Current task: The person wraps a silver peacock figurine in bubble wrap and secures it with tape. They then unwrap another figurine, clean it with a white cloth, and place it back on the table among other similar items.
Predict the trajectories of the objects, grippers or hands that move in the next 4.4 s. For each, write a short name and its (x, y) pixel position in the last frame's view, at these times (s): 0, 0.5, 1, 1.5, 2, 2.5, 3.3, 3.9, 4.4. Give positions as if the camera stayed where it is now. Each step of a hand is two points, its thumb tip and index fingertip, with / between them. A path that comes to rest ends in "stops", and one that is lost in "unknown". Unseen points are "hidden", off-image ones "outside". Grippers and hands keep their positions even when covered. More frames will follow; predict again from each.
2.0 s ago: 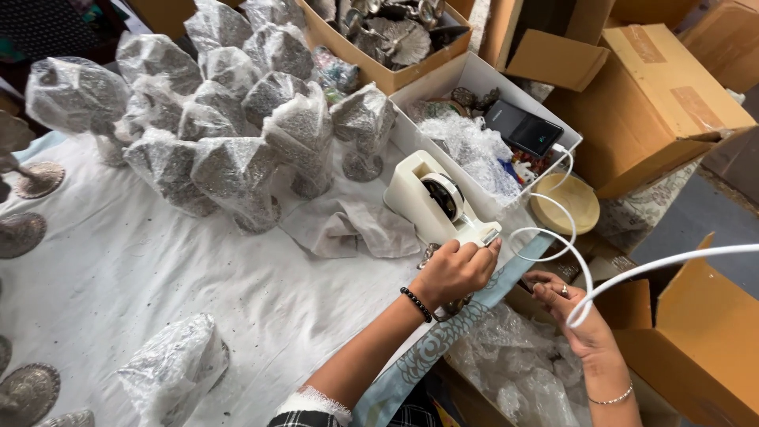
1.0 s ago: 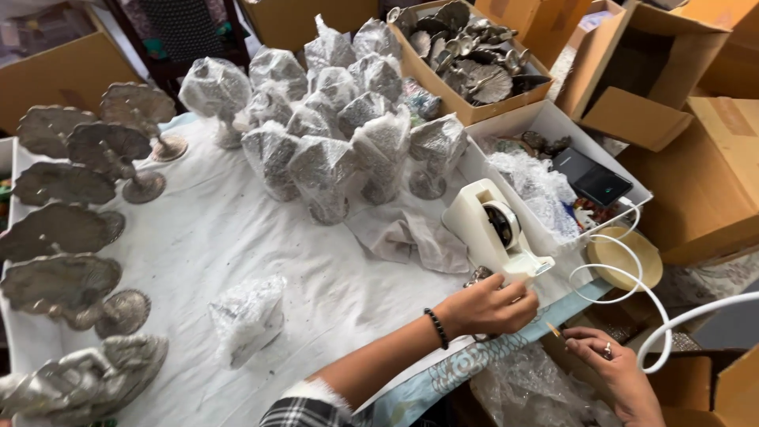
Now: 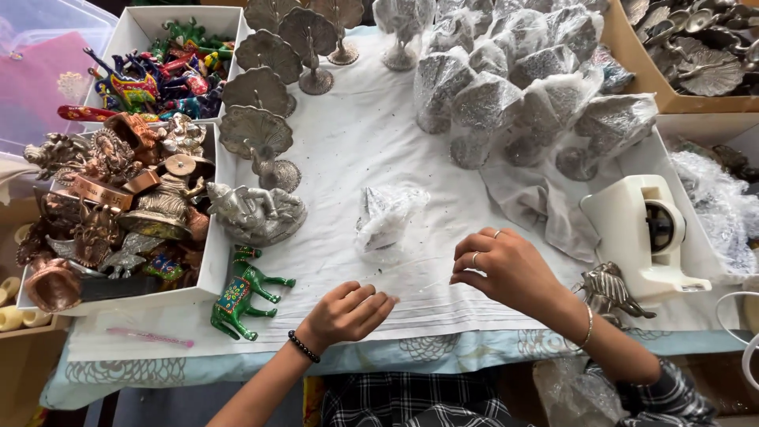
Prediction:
strip of clear tape: (425, 291) (452, 247) (478, 228) (477, 248) (476, 250) (482, 245) (479, 238) (479, 243) (470, 242)
left hand: (387, 303)/(389, 297) (418, 245)/(415, 242) (461, 207)/(458, 222) (405, 247)/(418, 221) (458, 274)/(465, 231) (452, 287)/(444, 241) (470, 284)/(437, 256) (474, 257)/(467, 231) (452, 244)/(451, 227)
right hand: (454, 281)/(460, 274) (503, 256)/(491, 245) (516, 253)/(494, 240) (512, 250)/(492, 240) (518, 253)/(495, 240) (519, 251)/(495, 239) (515, 249)/(496, 237) (521, 249)/(500, 237) (522, 250)/(500, 238)

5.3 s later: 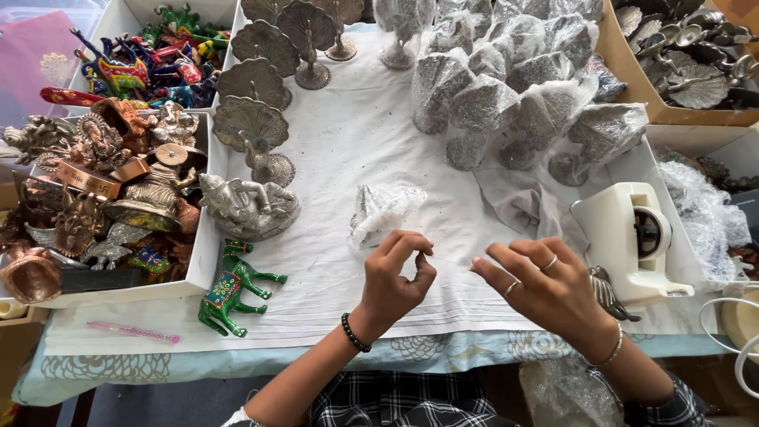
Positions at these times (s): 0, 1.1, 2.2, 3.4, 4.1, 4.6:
strip of clear tape: (453, 262) (463, 257) (487, 251) (501, 237) (510, 233) (503, 238)
left hand: (424, 258)/(427, 250) (436, 270)/(430, 233) (438, 278)/(448, 272) (481, 268)/(474, 230) (510, 262)/(501, 228) (482, 252)/(476, 244)
right hand: (482, 272)/(476, 260) (502, 253)/(488, 243) (515, 251)/(510, 238) (523, 242)/(521, 227) (524, 243)/(521, 228) (527, 240)/(529, 227)

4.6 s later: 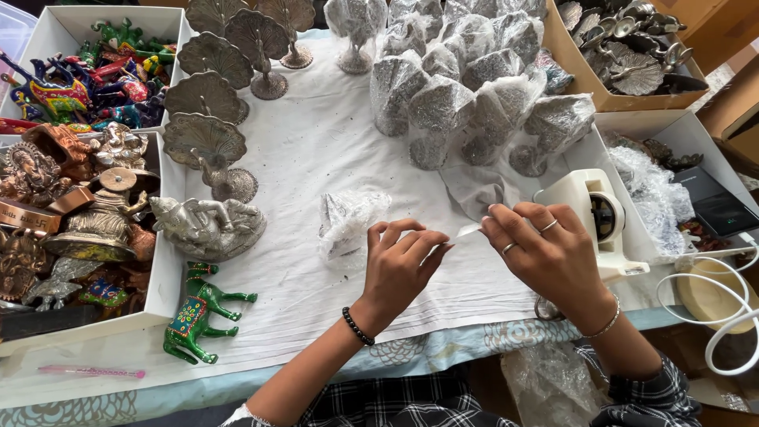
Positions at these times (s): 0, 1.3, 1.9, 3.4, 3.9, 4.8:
strip of clear tape: (467, 231) (367, 268) (345, 268) hidden hidden hidden
left hand: (449, 247)/(442, 239) (339, 288)/(344, 268) (317, 265)/(312, 260) (330, 219)/(334, 210) (329, 223)/(337, 211) (333, 221)/(327, 205)
right hand: (490, 231)/(491, 218) (393, 275)/(392, 268) (374, 270)/(373, 264) (378, 209)/(382, 191) (363, 217)/(366, 219) (359, 214)/(361, 213)

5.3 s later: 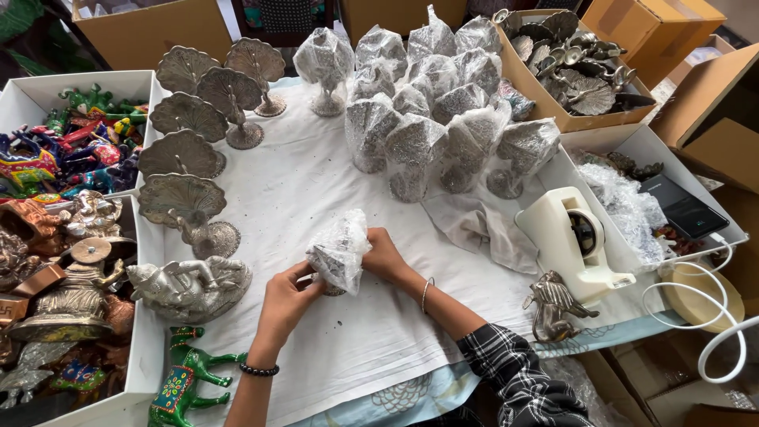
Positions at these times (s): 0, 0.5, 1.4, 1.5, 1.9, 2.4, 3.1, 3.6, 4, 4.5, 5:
bubble-wrapped peacock figurine: (339, 253) (340, 255) (332, 243) (330, 243) (332, 240) (331, 241) (330, 241) (331, 241) (330, 240) (327, 242) (337, 249)
left hand: (323, 276)/(323, 258) (327, 276)/(325, 265) (319, 268)/(316, 259) (321, 272)/(317, 259) (331, 284)/(306, 268) (297, 280)/(296, 274) (316, 285)/(320, 283) (330, 297)/(335, 285) (324, 276)/(297, 256) (323, 279)/(296, 241) (326, 272)/(316, 253)
right hand: (341, 253)/(339, 245) (339, 254)/(340, 247) (346, 250)/(344, 241) (352, 254)/(348, 247) (357, 266)/(355, 254) (354, 268)/(354, 257) (354, 264)/(356, 256) (353, 260)/(349, 246) (353, 255)/(353, 243) (354, 249)/(356, 244) (357, 253)/(349, 232)

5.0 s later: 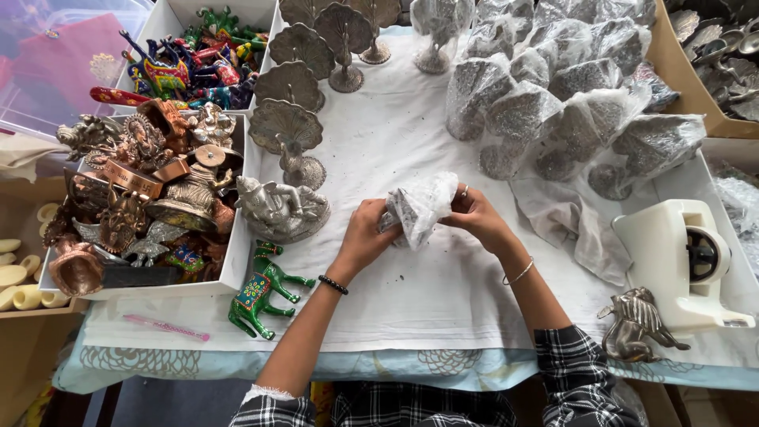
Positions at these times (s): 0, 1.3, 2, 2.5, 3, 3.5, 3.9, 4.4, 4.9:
bubble-wrapped peacock figurine: (419, 209) (426, 186) (419, 189) (405, 198) (376, 138) (407, 48) (449, 77) stops
silver peacock figurine: (376, 20) (376, 20) (376, 20) (376, 20) (376, 20) (376, 20) (376, 20) (368, 18) outside
left hand: (403, 228)/(397, 207) (411, 225)/(404, 226) (412, 229)/(404, 223) (407, 227)/(402, 222) (409, 234)/(402, 218) (408, 232)/(403, 227) (410, 234)/(407, 227) stops
right hand: (438, 216)/(434, 195) (467, 175)/(465, 164) (444, 168)/(445, 143) (440, 157)/(426, 141) (424, 91)/(439, 89) (432, 20)/(453, 11) (420, 12)/(432, 9) (367, 9)/(374, 1) outside

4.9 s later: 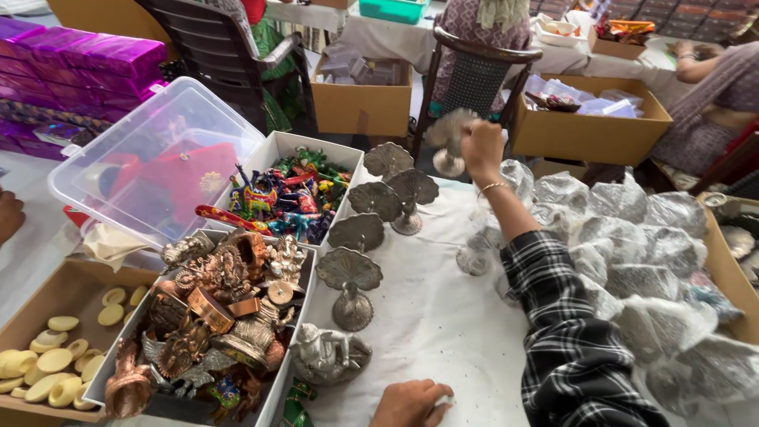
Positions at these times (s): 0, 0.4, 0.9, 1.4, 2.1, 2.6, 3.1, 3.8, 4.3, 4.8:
silver peacock figurine: (451, 140) (468, 244) (449, 404) (454, 407) (473, 426) outside outside outside stops
white cloth: outside outside outside outside outside (444, 403) outside (451, 413) stops
left hand: (448, 407)/(448, 396) (410, 370)/(403, 339) (430, 395)/(429, 369) (435, 398)/(435, 367) (443, 407)/(425, 342) (407, 353)/(463, 387) (445, 396)/(473, 419) (451, 400)/(471, 421) (457, 406)/(473, 425) (458, 404)/(471, 418)
right hand: (465, 128)/(461, 124) (473, 206)/(463, 195) (525, 369)/(510, 344) outside (528, 409)/(517, 395) outside/(434, 408) (453, 387)/(458, 391) (449, 395)/(455, 397) (450, 394)/(452, 396) (451, 395)/(451, 391)

